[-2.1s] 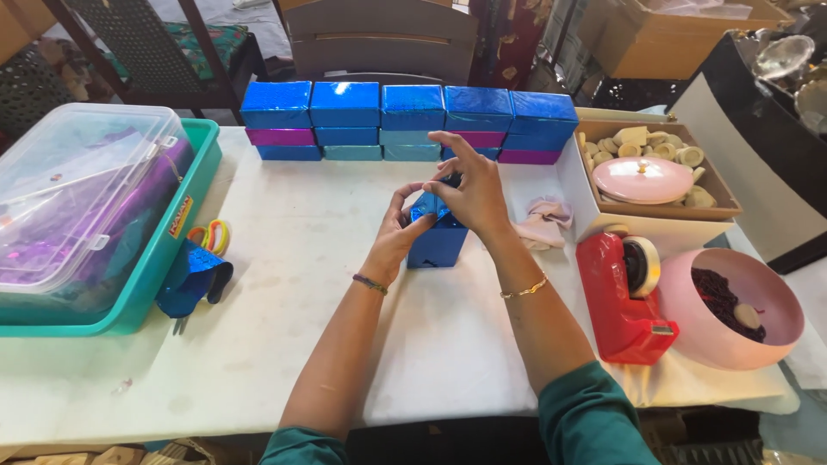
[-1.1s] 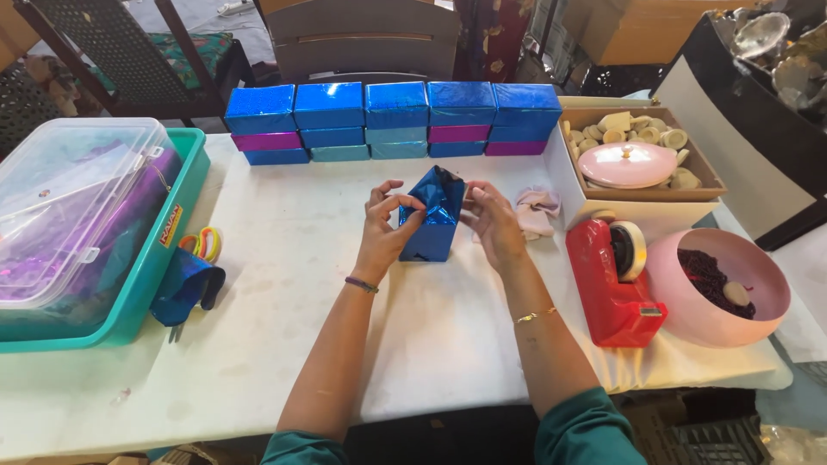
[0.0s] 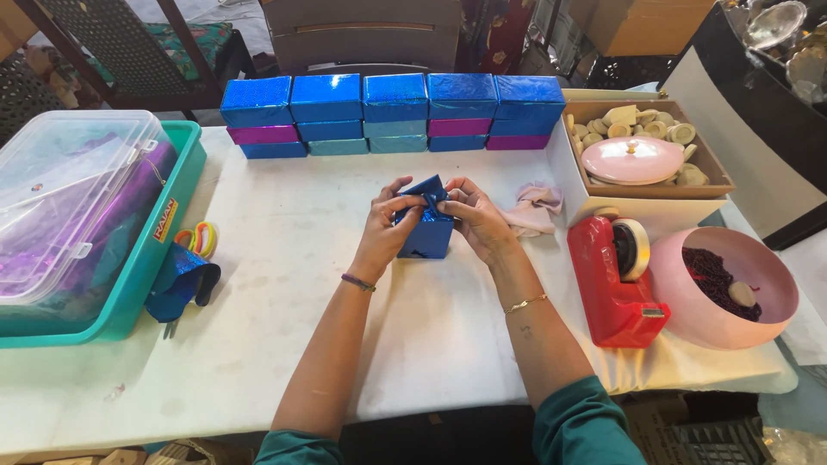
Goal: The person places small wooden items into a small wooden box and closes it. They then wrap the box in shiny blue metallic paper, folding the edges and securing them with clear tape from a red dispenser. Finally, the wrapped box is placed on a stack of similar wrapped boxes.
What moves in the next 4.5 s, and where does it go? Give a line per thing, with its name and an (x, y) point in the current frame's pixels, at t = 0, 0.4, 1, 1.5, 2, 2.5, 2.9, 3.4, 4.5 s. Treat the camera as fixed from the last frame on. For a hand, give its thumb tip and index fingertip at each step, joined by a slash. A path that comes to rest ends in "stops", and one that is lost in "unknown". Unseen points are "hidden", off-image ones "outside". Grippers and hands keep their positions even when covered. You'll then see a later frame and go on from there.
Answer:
left hand: (419, 210)/(427, 205) (418, 208)/(417, 188) (433, 189)/(426, 170) (415, 203)/(415, 185) (407, 202)/(410, 193) (415, 217)/(417, 183) (402, 207)/(414, 182) (412, 211)/(415, 201) (431, 226)/(430, 209)

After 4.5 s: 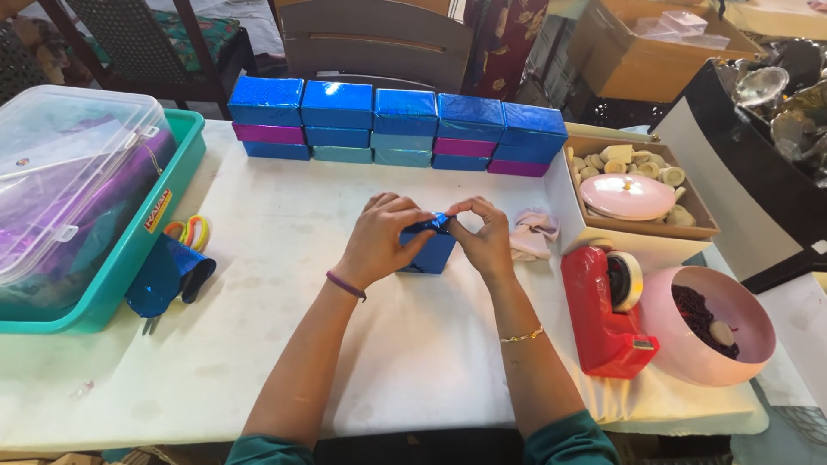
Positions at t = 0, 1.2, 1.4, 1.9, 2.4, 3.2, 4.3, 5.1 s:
box wrapped in shiny blue paper: (426, 244) (427, 244) (426, 241) (428, 237) (429, 237) (432, 226) (441, 229) (413, 227)
left hand: (431, 238)/(432, 221) (415, 220)/(424, 217) (417, 220)/(422, 215) (423, 221)/(429, 222) (419, 230)/(429, 224) (440, 235)/(425, 191) (448, 244)/(438, 210) (420, 211)/(404, 198)
right hand: (447, 222)/(450, 216) (440, 238)/(444, 211) (440, 233)/(439, 214) (442, 225)/(441, 220) (437, 223)/(449, 215) (440, 237)/(456, 187) (456, 247)/(469, 192) (513, 220)/(514, 212)

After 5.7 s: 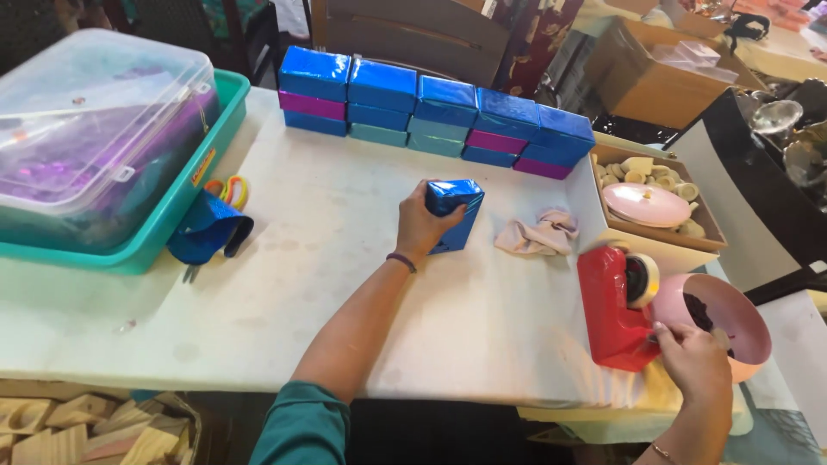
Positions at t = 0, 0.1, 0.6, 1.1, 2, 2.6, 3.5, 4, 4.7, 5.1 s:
box wrapped in shiny blue paper: (454, 214) (453, 214) (457, 219) (455, 216) (462, 219) (465, 221) (476, 219) (478, 219) stops
piece of clear tape: hidden hidden (665, 340) (662, 344) (651, 340) (485, 199) (482, 206) (483, 210) hidden hidden
left hand: (464, 206)/(442, 184) (464, 207)/(443, 185) (469, 210)/(447, 188) (468, 208)/(447, 187) (468, 206)/(455, 179) (467, 209)/(469, 194) (474, 207)/(483, 201) (478, 210)/(487, 205) (483, 214)/(499, 199) (478, 222)/(498, 195)
right hand: (657, 324)/(664, 327) (655, 325)/(660, 328) (678, 337)/(675, 333) (679, 348)/(691, 335) (653, 350)/(656, 338) (494, 209)/(492, 203) (481, 213)/(503, 205) (479, 213)/(503, 205) (477, 218)/(499, 212) (469, 241)/(480, 204)

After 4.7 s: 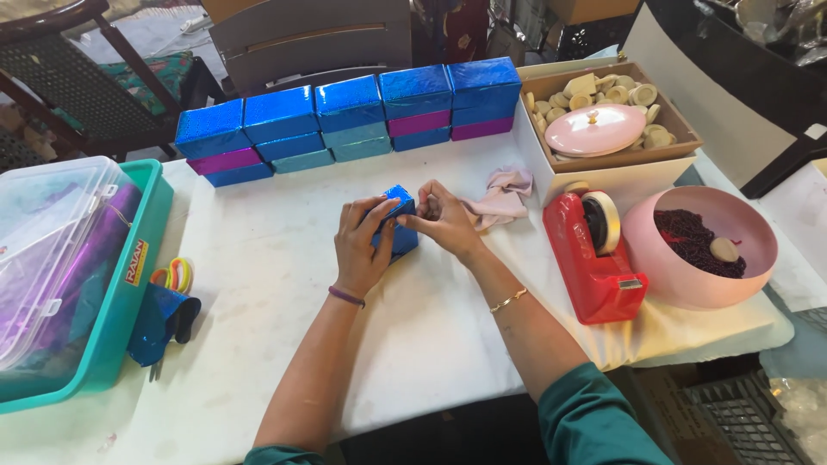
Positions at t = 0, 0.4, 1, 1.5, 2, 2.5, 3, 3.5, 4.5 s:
box wrapped in shiny blue paper: (397, 223) (399, 220) (393, 201) (400, 222) (392, 248) (399, 254) (397, 251) (476, 64) (482, 69)
left hand: (390, 220)/(396, 200) (388, 231)/(391, 198) (373, 209)/(337, 188) (379, 216)/(343, 195) (383, 220)/(347, 191) (387, 228)/(356, 183) (360, 209)/(345, 188) (365, 211)/(357, 189) (375, 216)/(370, 198)
right hand: (400, 221)/(422, 205) (404, 245)/(404, 202) (394, 239)/(417, 174) (406, 254)/(413, 183) (395, 271)/(397, 209) (431, 289)/(406, 212) (425, 279)/(384, 221) (480, 107)/(480, 39) (483, 111)/(485, 28)

